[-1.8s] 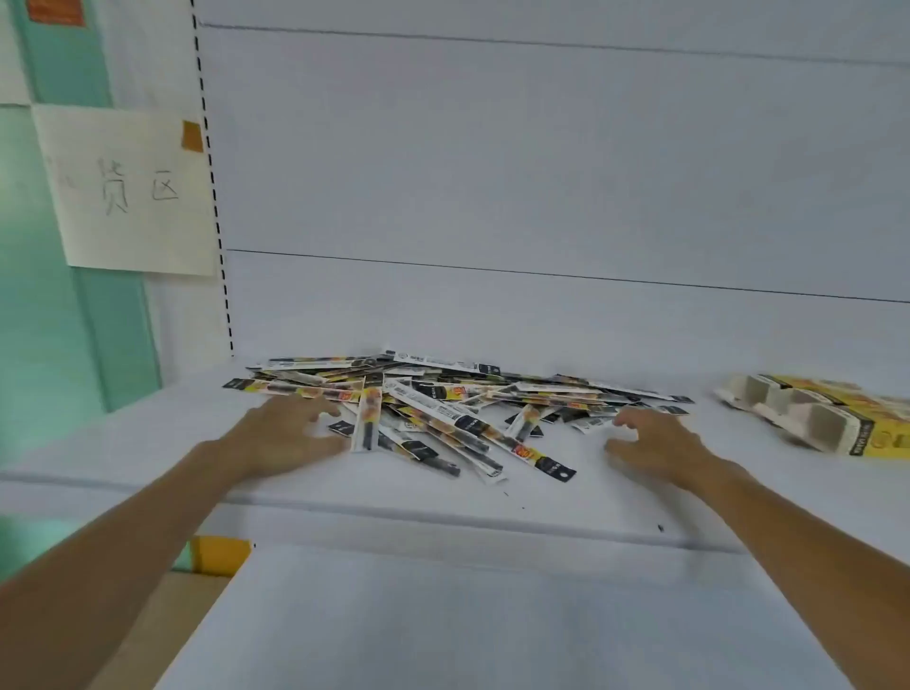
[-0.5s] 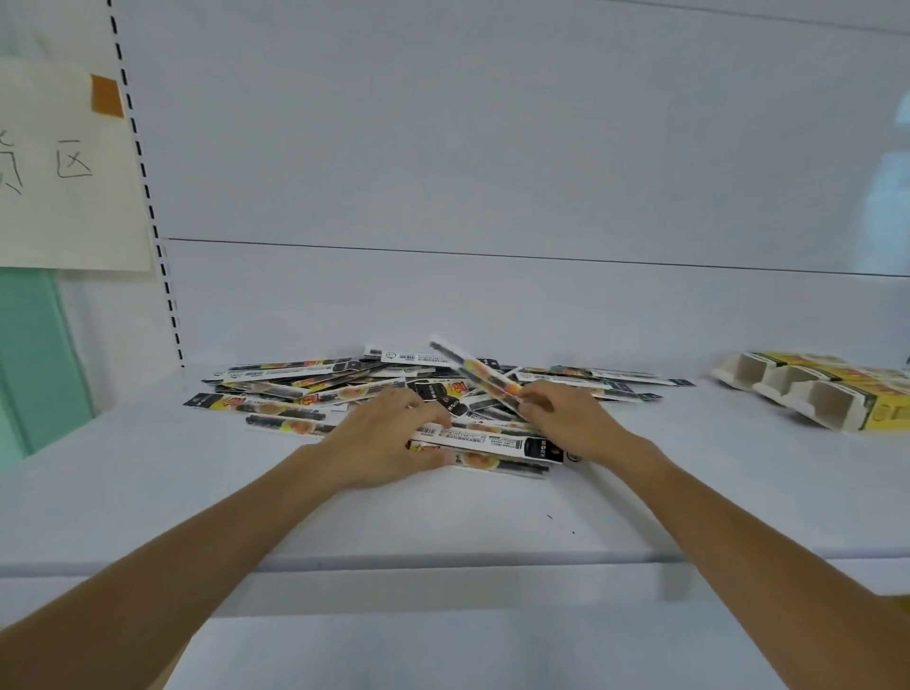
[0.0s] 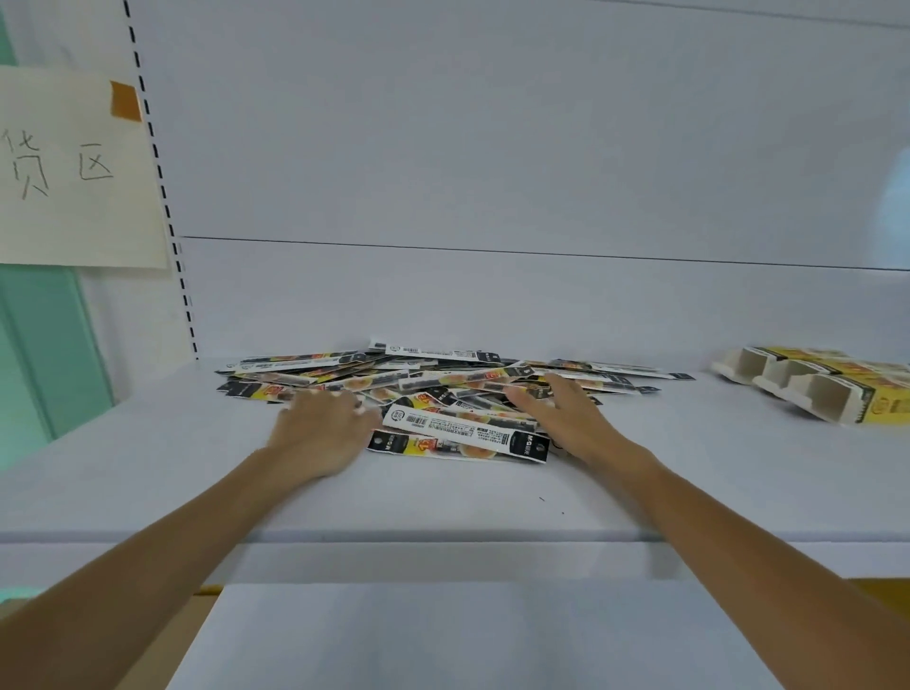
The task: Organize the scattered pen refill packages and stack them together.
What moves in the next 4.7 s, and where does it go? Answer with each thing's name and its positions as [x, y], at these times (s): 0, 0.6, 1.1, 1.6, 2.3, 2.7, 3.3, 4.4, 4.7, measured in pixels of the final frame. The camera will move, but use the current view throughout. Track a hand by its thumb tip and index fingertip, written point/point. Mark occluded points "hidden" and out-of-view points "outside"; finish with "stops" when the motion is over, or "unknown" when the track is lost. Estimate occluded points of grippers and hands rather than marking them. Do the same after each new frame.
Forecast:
pile of pen refill packages: [448, 403] [448, 413] [455, 403] [455, 398] [452, 402] [450, 405] [461, 412] [471, 411] [463, 412]
left hand: [377, 402]/[358, 408] [485, 508]/[483, 416] [439, 440]/[444, 411] [456, 439]/[447, 371] [456, 436]/[455, 384] [454, 440]/[444, 386] [452, 445]/[405, 376] [515, 467]/[466, 425] [520, 484]/[465, 419]
right hand: [508, 387]/[538, 370] [494, 407]/[496, 379] [521, 411]/[489, 384] [473, 399]/[473, 392] [491, 357]/[486, 380] [512, 391]/[532, 418] [555, 385]/[569, 412] [508, 394]/[543, 407] [483, 415]/[505, 414]

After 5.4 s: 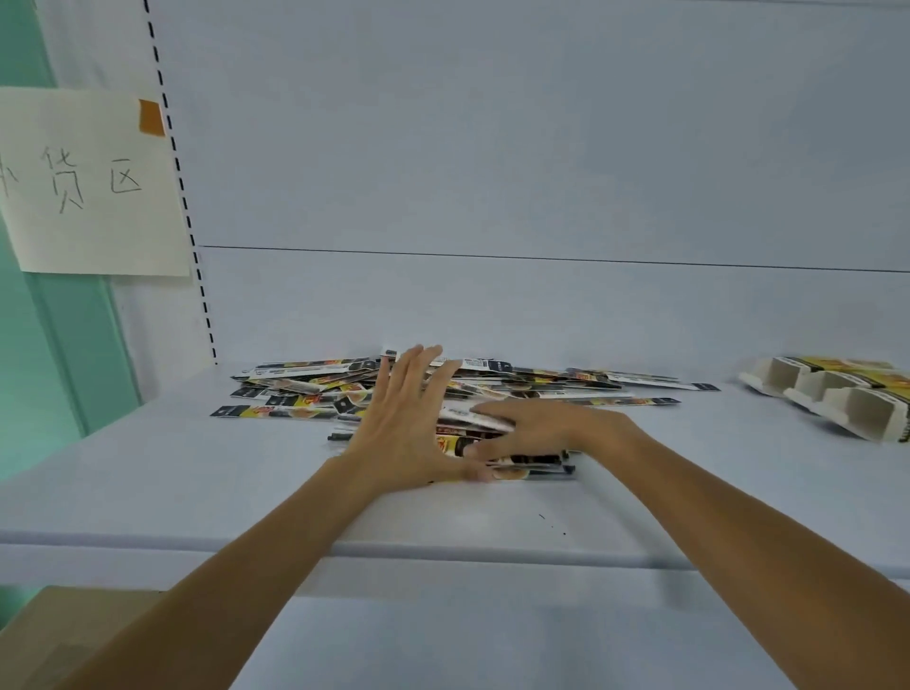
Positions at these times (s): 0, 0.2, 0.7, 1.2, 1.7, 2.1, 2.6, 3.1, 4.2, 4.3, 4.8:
pile of pen refill packages: [458, 415] [444, 416] [430, 417] [443, 418] [438, 420] [433, 418] [445, 419] [449, 421] [440, 425] [438, 429] [442, 436]
left hand: [497, 477]/[460, 355] [424, 418]/[386, 353] [391, 411]/[380, 386] [346, 364]/[337, 364] [364, 411]/[367, 389] [333, 388]/[341, 371] [384, 377]/[393, 368] [369, 368]/[359, 385] [372, 369]/[379, 388] [347, 356]/[365, 368] [376, 368]/[364, 366]
right hand: [461, 451]/[466, 409] [471, 441]/[469, 379] [452, 467]/[433, 394] [508, 407]/[500, 377] [499, 420]/[478, 405] [476, 405]/[485, 382] [500, 372]/[500, 366] [507, 361]/[522, 403] [507, 410]/[513, 409] [545, 379]/[549, 379] [510, 371]/[519, 378]

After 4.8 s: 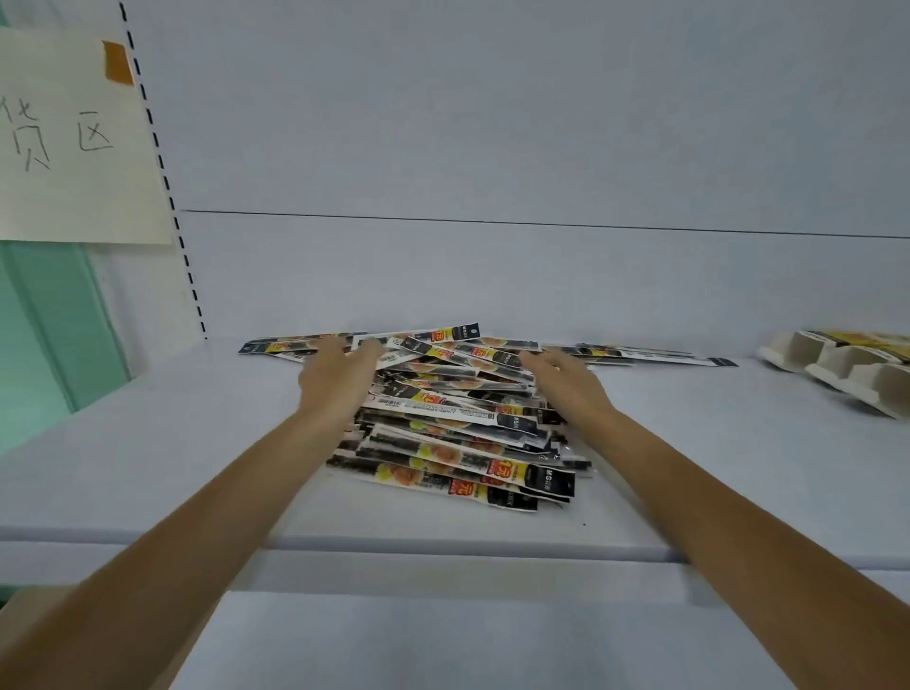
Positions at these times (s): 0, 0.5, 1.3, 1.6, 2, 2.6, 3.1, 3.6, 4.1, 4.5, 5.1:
pile of pen refill packages: [448, 415] [454, 416] [453, 395] [452, 394] [438, 394] [451, 397] [439, 400] [438, 402] [442, 406] [443, 409] [434, 395]
left hand: [376, 344]/[362, 342] [418, 357]/[416, 372] [469, 433]/[438, 346] [460, 438]/[443, 377] [465, 435]/[425, 389] [462, 436]/[426, 336] [412, 395]/[386, 319] [365, 349]/[347, 351] [324, 374]/[333, 351] [351, 365]/[354, 363] [349, 300]/[344, 322]
right hand: [521, 347]/[529, 354] [495, 370]/[499, 381] [485, 380]/[481, 402] [473, 358]/[470, 368] [459, 377]/[431, 345] [449, 364]/[462, 353] [468, 434]/[472, 351] [505, 359]/[526, 360] [539, 387]/[529, 343] [526, 361]/[523, 366] [432, 338]/[439, 343]

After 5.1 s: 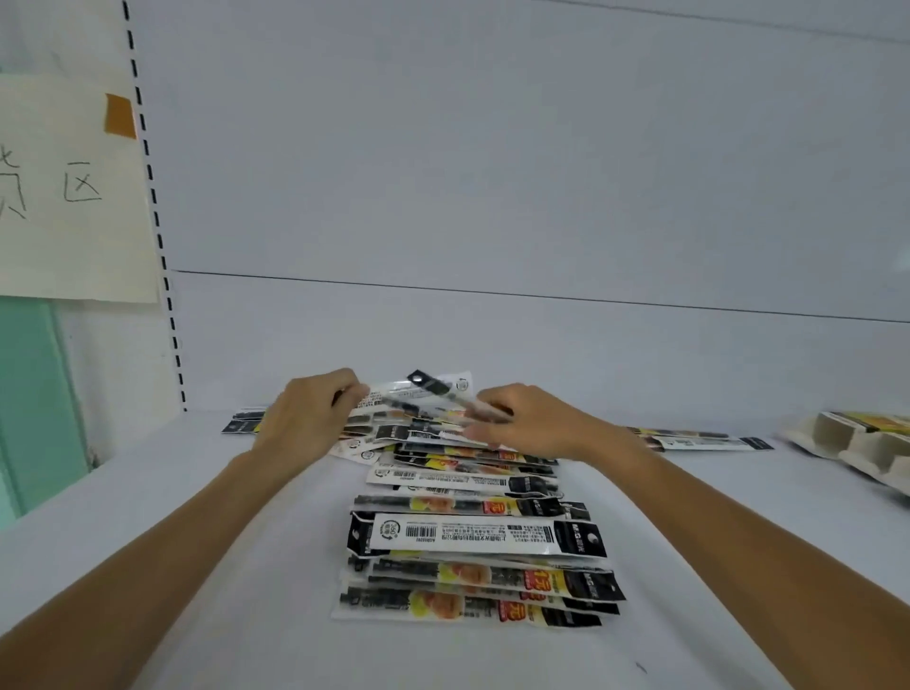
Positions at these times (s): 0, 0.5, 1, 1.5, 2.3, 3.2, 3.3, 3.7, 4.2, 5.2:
pile of pen refill packages: [466, 501] [465, 511] [466, 509] [465, 524] [460, 523] [465, 523] [463, 525] [464, 522] [466, 524] [466, 534]
left hand: [363, 380]/[355, 404] [405, 470]/[402, 468] [354, 440]/[367, 433] [356, 457]/[365, 436] [375, 418]/[358, 423] [327, 415]/[345, 392] [316, 404]/[333, 402] [386, 292]/[398, 292] [405, 361]/[411, 353] [307, 424]/[305, 411]
right hand: [459, 427]/[466, 432] [531, 340]/[544, 374] [456, 426]/[468, 415] [443, 454]/[445, 458] [391, 444]/[402, 404] [433, 405]/[450, 403] [429, 457]/[442, 446] [495, 387]/[511, 299] [520, 490]/[520, 433] [455, 438]/[451, 426]

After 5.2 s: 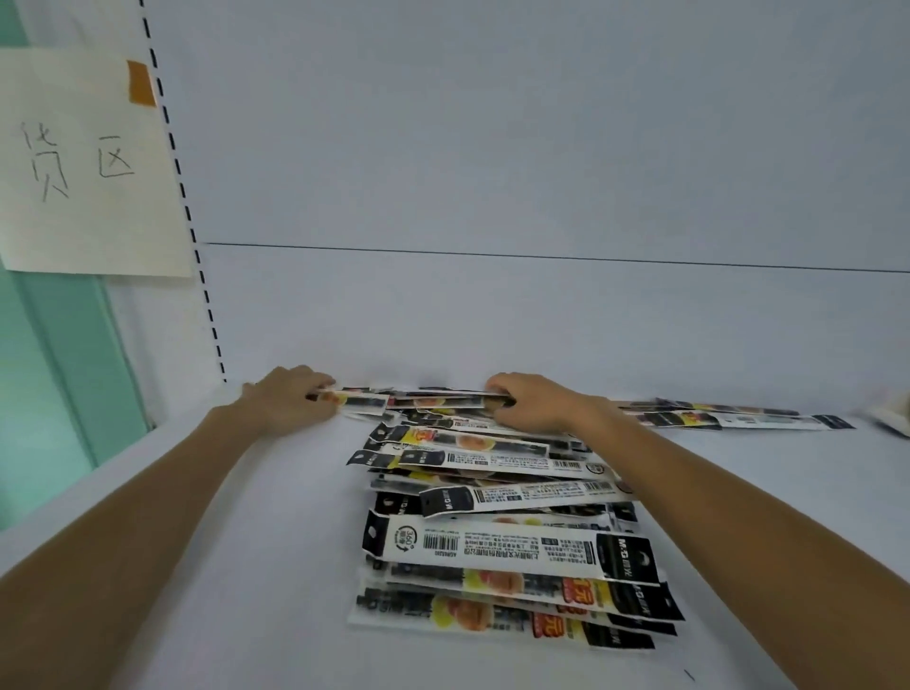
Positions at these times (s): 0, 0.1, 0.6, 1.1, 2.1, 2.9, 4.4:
left hand: [338, 395]/[336, 382] [333, 393]/[338, 388] [344, 341]/[326, 348] [508, 358]/[509, 347] [398, 402]/[405, 382] [410, 371]/[411, 385] [427, 376]/[421, 372]
right hand: [486, 412]/[483, 399] [479, 411]/[488, 406] [513, 346]/[513, 355] [499, 442]/[496, 433] [643, 388]/[632, 396] [640, 403]/[653, 418] [562, 375]/[553, 382]

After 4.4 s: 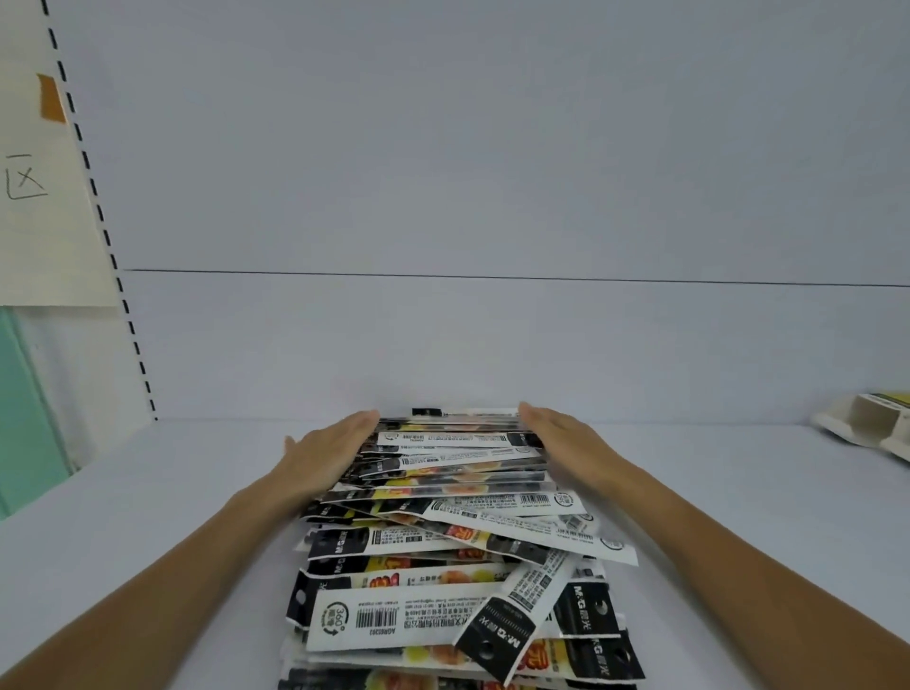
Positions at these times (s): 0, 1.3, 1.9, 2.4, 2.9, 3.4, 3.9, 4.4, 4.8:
pile of pen refill packages: [455, 534] [455, 524] [447, 526] [440, 527] [440, 531] [439, 531] [439, 536] [432, 466] [425, 473]
left hand: [376, 408]/[373, 402] [340, 427]/[351, 424] [352, 383]/[362, 394] [309, 454]/[334, 449] [353, 448]/[378, 482] [350, 456]/[355, 441] outside/[442, 491] [428, 531]/[430, 434] [362, 516]/[353, 405]
right hand: [517, 400]/[511, 406] [594, 397]/[588, 410] [479, 378]/[492, 397] [534, 451]/[511, 470] [504, 433]/[487, 479] [540, 434]/[530, 435] outside/[434, 552] [462, 532]/[437, 451] [460, 501]/[463, 446]

